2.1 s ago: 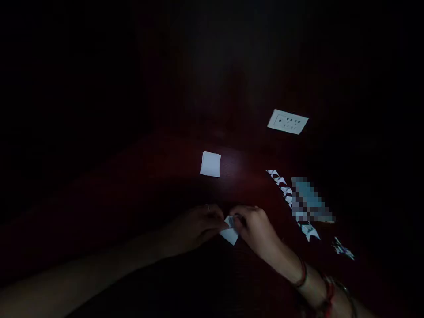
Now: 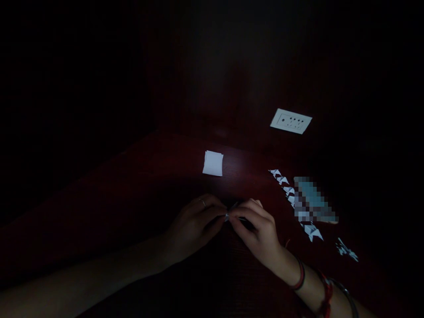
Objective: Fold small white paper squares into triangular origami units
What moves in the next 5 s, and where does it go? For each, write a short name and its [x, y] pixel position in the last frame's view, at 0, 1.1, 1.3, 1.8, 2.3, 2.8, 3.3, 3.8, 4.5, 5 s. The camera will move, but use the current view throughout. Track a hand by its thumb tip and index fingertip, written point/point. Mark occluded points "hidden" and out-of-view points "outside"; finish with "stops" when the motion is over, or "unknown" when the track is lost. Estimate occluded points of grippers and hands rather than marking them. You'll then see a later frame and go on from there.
left hand: [223, 218]/[230, 215] [222, 215]/[224, 215] [220, 214]/[224, 216] [221, 215]/[224, 217] [223, 218]/[224, 217] [223, 217]/[227, 212] [223, 217]/[228, 213] [220, 213]/[222, 214] [221, 216]/[224, 217] [220, 213]/[220, 216]

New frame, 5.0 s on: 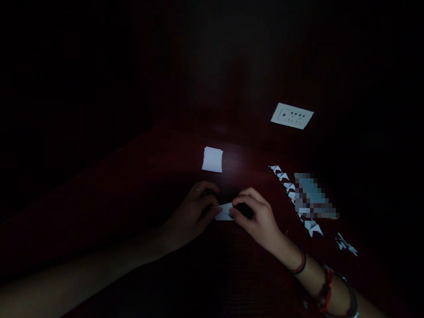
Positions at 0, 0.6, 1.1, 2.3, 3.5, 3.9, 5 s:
left hand: [219, 207]/[219, 211] [219, 208]/[223, 210] [218, 207]/[222, 209] [220, 211]/[226, 213] [214, 208]/[215, 208] [215, 222]/[215, 214] [214, 212]/[220, 211]
right hand: [234, 210]/[232, 208] [235, 211]/[229, 212] [234, 215]/[230, 218] [234, 216]/[229, 215] [234, 214]/[230, 207] [229, 219]/[223, 213] [228, 221]/[223, 211]

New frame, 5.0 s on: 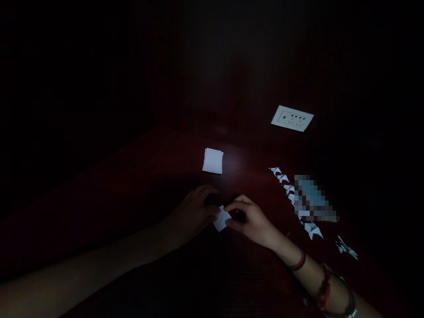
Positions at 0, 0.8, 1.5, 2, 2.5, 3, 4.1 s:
left hand: [214, 214]/[221, 212] [215, 215]/[221, 207] [212, 228]/[227, 225] [208, 226]/[226, 228] [209, 228]/[227, 227] stops
right hand: [228, 223]/[223, 213] [229, 218]/[227, 215] [234, 220]/[228, 223] [236, 225]/[230, 231] [235, 227]/[229, 228] [234, 223]/[227, 224] [234, 216]/[230, 219]

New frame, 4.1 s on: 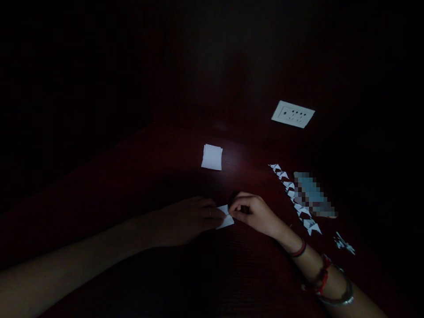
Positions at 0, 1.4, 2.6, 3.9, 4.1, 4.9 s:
left hand: [208, 227]/[226, 224] [209, 228]/[226, 225] [210, 227]/[226, 225] [207, 220]/[224, 214] [207, 222]/[226, 219] [206, 222]/[225, 218]
right hand: [233, 213]/[229, 215] [240, 218]/[229, 222] [242, 221]/[234, 225] [235, 221]/[228, 215] [234, 221]/[228, 212] [235, 226]/[229, 216]

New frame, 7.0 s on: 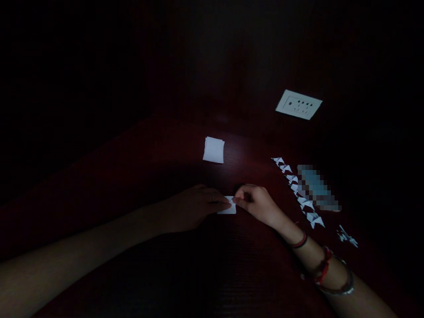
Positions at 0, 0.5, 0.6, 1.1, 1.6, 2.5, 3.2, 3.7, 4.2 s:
left hand: [209, 209]/[233, 208] [210, 209]/[232, 206] [211, 209]/[232, 206] [211, 210]/[231, 207] [213, 209]/[232, 204] [211, 208]/[231, 206] [207, 212]/[227, 209] [215, 225]/[232, 212] [211, 218]/[226, 210]
right hand: [236, 199]/[236, 202] [235, 198]/[237, 196] [235, 198]/[237, 195] [242, 207]/[231, 207] [242, 211]/[230, 209] [250, 205]/[244, 207] [236, 207]/[233, 206] [236, 205]/[236, 208] [236, 208]/[232, 211]

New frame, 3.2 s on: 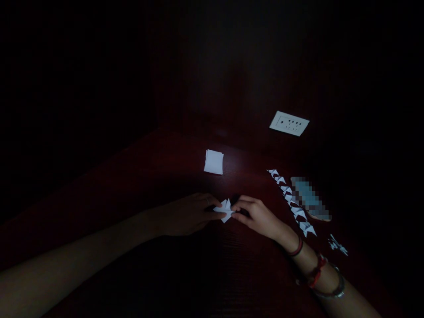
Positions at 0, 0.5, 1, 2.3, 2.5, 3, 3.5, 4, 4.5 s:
left hand: [208, 220]/[227, 217] [216, 232]/[231, 220] [212, 225]/[226, 217] [213, 223]/[225, 217] stops
right hand: [235, 215]/[232, 214] [235, 214]/[235, 216] [235, 216]/[231, 219] [234, 222]/[230, 225] [235, 223]/[230, 224] [235, 223]/[228, 226] [237, 221]/[228, 220] [241, 219]/[231, 219] [239, 219]/[235, 221]

